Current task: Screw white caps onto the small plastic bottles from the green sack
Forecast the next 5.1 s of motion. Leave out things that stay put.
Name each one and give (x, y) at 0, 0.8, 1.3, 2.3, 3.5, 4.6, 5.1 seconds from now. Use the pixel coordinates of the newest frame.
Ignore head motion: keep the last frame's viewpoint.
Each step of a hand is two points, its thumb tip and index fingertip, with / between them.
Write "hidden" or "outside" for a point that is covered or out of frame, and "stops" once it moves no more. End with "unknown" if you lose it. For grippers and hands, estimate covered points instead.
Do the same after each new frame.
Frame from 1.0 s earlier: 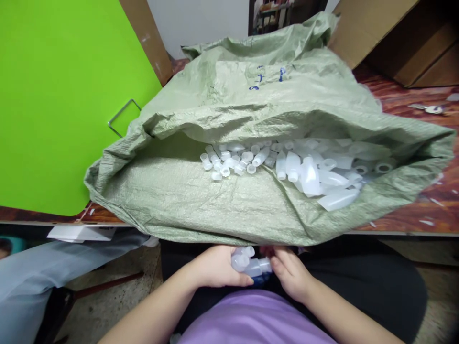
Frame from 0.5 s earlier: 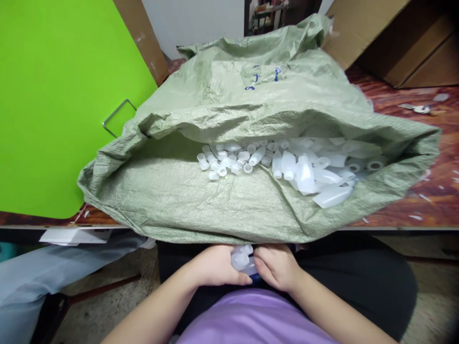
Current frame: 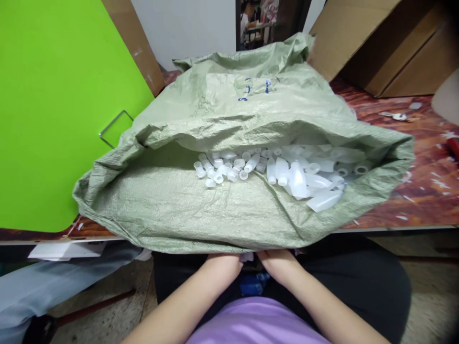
handful of small translucent bottles: (246, 257) (228, 278) (222, 258) (235, 265) (237, 254) (239, 284) (238, 293)
white bottle cap: hidden hidden (247, 249) (262, 272) hidden hidden hidden
white bottle cap: hidden hidden (225, 185) (225, 185) (233, 197) (249, 288) (246, 303)
left hand: (245, 252)/(252, 243) (238, 299)/(235, 277) (235, 267)/(234, 257) (249, 276)/(246, 259) (240, 256)/(242, 245) (252, 302)/(248, 300) (247, 328)/(241, 323)
right hand: (259, 248)/(250, 247) (231, 178)/(229, 177) (248, 261)/(237, 244) (263, 275)/(259, 272) (235, 199)/(234, 189) (258, 296)/(245, 292) (260, 313)/(242, 300)

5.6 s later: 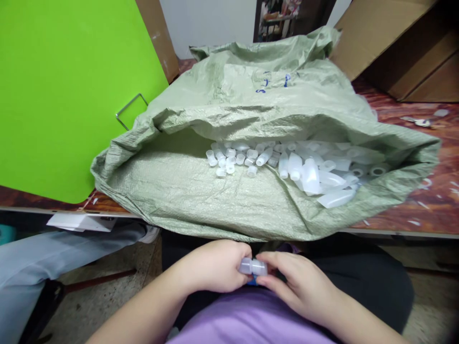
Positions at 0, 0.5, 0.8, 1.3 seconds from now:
left hand: (251, 277)/(247, 275) (254, 270)/(246, 273) (255, 278)/(246, 281) (258, 279)/(259, 287)
right hand: (263, 274)/(256, 271) (262, 272)/(256, 261) (261, 275)/(257, 269) (256, 261)/(260, 275)

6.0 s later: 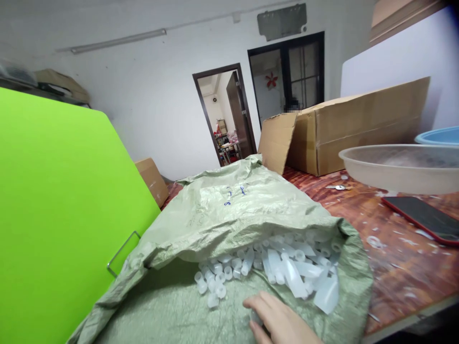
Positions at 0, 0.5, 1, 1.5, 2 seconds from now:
green woven sack: (240, 253) (246, 253) (238, 240) (232, 229) (231, 217)
right hand: (259, 327)/(245, 311) (260, 325)/(248, 321) (257, 265)/(248, 248) (247, 198)/(243, 194) (250, 183)/(255, 190)

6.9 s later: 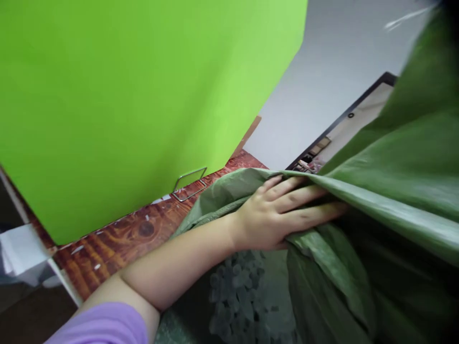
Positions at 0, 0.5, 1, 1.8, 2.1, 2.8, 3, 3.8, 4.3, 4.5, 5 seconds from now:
green woven sack: (337, 225) (285, 239) (293, 249) (301, 281) (334, 324) stops
left hand: (305, 233)/(332, 210) (259, 202)/(272, 179) unknown

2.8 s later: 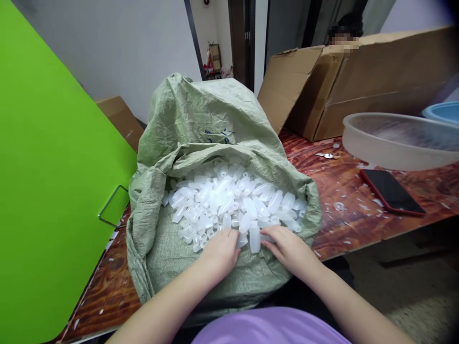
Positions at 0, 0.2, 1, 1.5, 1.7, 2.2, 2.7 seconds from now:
small translucent plastic bottle: (227, 225) (225, 234) (225, 279) (212, 268) (216, 271) (218, 283) (227, 293)
white bottle cap: hidden hidden hidden (231, 259) (232, 264) (235, 279) (242, 292)
left hand: (236, 249)/(238, 239) (231, 245)/(228, 224) (224, 260)/(219, 280) (217, 276)/(220, 267) (220, 279)/(225, 271) (225, 293)/(230, 284) (234, 313)/(234, 301)
right hand: (264, 242)/(260, 236) (263, 236)/(260, 228) (251, 284)/(235, 280) (232, 279)/(230, 259) (232, 276)/(229, 264) (235, 282)/(237, 277) (235, 311)/(243, 287)

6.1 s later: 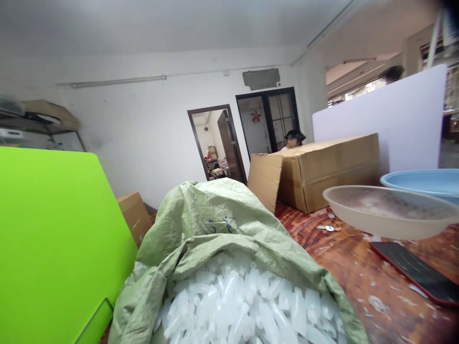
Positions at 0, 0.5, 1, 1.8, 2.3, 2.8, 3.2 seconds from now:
bunch of small translucent bottles: hidden hidden hidden (173, 339) outside outside outside

